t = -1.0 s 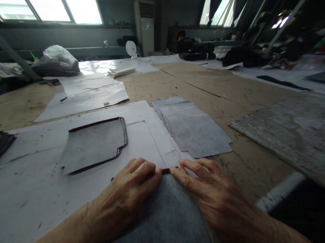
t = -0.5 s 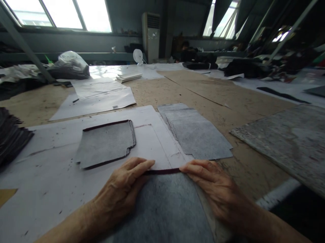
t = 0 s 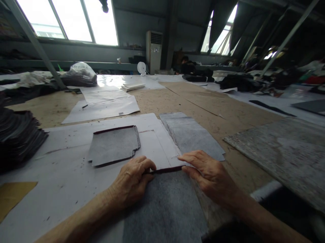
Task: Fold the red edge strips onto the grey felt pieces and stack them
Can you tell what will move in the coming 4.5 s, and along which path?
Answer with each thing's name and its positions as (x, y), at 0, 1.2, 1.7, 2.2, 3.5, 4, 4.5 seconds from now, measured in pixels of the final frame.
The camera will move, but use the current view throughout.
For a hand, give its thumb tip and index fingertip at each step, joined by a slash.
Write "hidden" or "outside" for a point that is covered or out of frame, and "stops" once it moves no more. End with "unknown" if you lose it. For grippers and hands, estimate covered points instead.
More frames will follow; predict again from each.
grey felt piece with red edge: (164, 208) (167, 204) (170, 205) (174, 207) (113, 144) stops
left hand: (150, 174)/(155, 173) (150, 178)/(150, 188) unknown
right hand: (186, 165)/(178, 159) (168, 170)/(167, 178) unknown

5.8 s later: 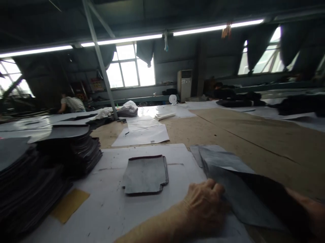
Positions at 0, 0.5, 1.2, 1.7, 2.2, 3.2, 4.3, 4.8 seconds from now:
left hand: (228, 210)/(222, 202) (227, 206)/(227, 201) (168, 181)/(176, 207) (150, 223)/(158, 220) (147, 217)/(160, 226) (149, 233)/(157, 232) (132, 223)/(144, 223) outside/(137, 235)

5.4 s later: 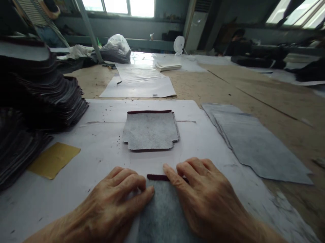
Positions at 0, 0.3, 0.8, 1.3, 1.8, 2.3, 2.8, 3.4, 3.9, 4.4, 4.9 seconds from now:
grey felt piece with red edge: (175, 217) (194, 226) (232, 239) (235, 237) (239, 234) (241, 232) (234, 230) (233, 228) outside outside outside
left hand: (134, 205)/(158, 194) (135, 197)/(155, 188) (203, 184)/(214, 192) (202, 192)/(229, 193) (201, 193)/(236, 189) (208, 205)/(241, 195) (209, 202)/(242, 195) (207, 202)/(241, 194) (202, 191)/(206, 192) (193, 182)/(197, 183) (173, 191)/(188, 180)
right hand: (186, 185)/(167, 171) (223, 184)/(209, 178) (232, 189)/(218, 181) (244, 205)/(225, 192) (273, 221)/(242, 199) (274, 207)/(255, 197) (276, 229)/(245, 211) (272, 216)/(243, 199) (263, 198)/(249, 192) (210, 182)/(208, 182) (230, 193)/(208, 179)

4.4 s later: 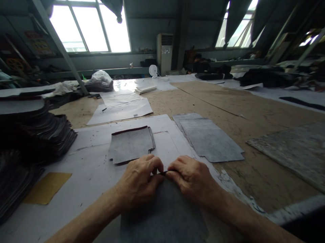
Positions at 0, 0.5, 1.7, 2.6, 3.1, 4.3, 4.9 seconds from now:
grey felt piece with red edge: (162, 211) (167, 205) (139, 182) (132, 148) (135, 146) (131, 146) (131, 146)
left hand: (158, 175)/(161, 175) (146, 186)/(157, 175) (120, 178)/(121, 190) (116, 132)/(117, 134) (116, 131)/(119, 132) (183, 166)/(188, 158) (200, 152)/(202, 151)
right hand: (170, 172)/(170, 172) (181, 176)/(171, 171) (162, 161)/(166, 169) (144, 124)/(148, 127) (144, 124)/(148, 126) (203, 146)/(205, 150) (208, 142)/(212, 148)

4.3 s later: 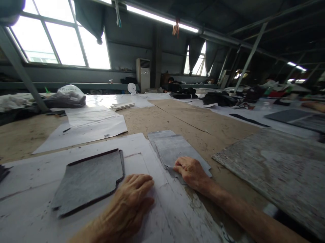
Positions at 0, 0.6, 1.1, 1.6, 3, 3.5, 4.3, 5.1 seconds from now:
grey felt piece with red edge: (182, 155) (184, 154) (212, 153) (254, 150) outside outside outside outside
left hand: (151, 198)/(157, 186) (171, 176)/(173, 173) (177, 180)/(174, 170) (167, 167)/(168, 164) (95, 225)/(113, 217) (98, 234)/(115, 214) (81, 232)/(102, 219) (55, 239)/(85, 222)

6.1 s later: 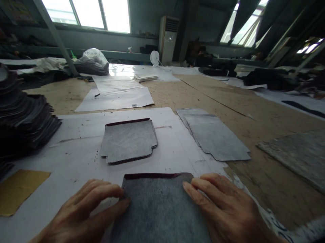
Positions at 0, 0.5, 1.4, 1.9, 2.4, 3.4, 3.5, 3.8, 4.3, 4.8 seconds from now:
grey felt piece with red edge: (160, 213) (167, 216) (169, 209) (168, 209) (164, 210) (164, 193) (155, 189) (137, 172) (132, 143) (131, 146)
left hand: (103, 214)/(127, 204) (169, 174)/(178, 164) (176, 177)/(191, 174) (156, 178)/(179, 170) (155, 179)/(175, 157) (159, 187)/(153, 190) (140, 181)/(138, 188) (111, 149)/(109, 158) (114, 122)/(118, 123) (132, 139)/(136, 124)
right hand: (207, 197)/(185, 188) (211, 201)/(190, 191) (214, 197)/(191, 183) (204, 189)/(184, 179) (192, 163)/(184, 163) unknown

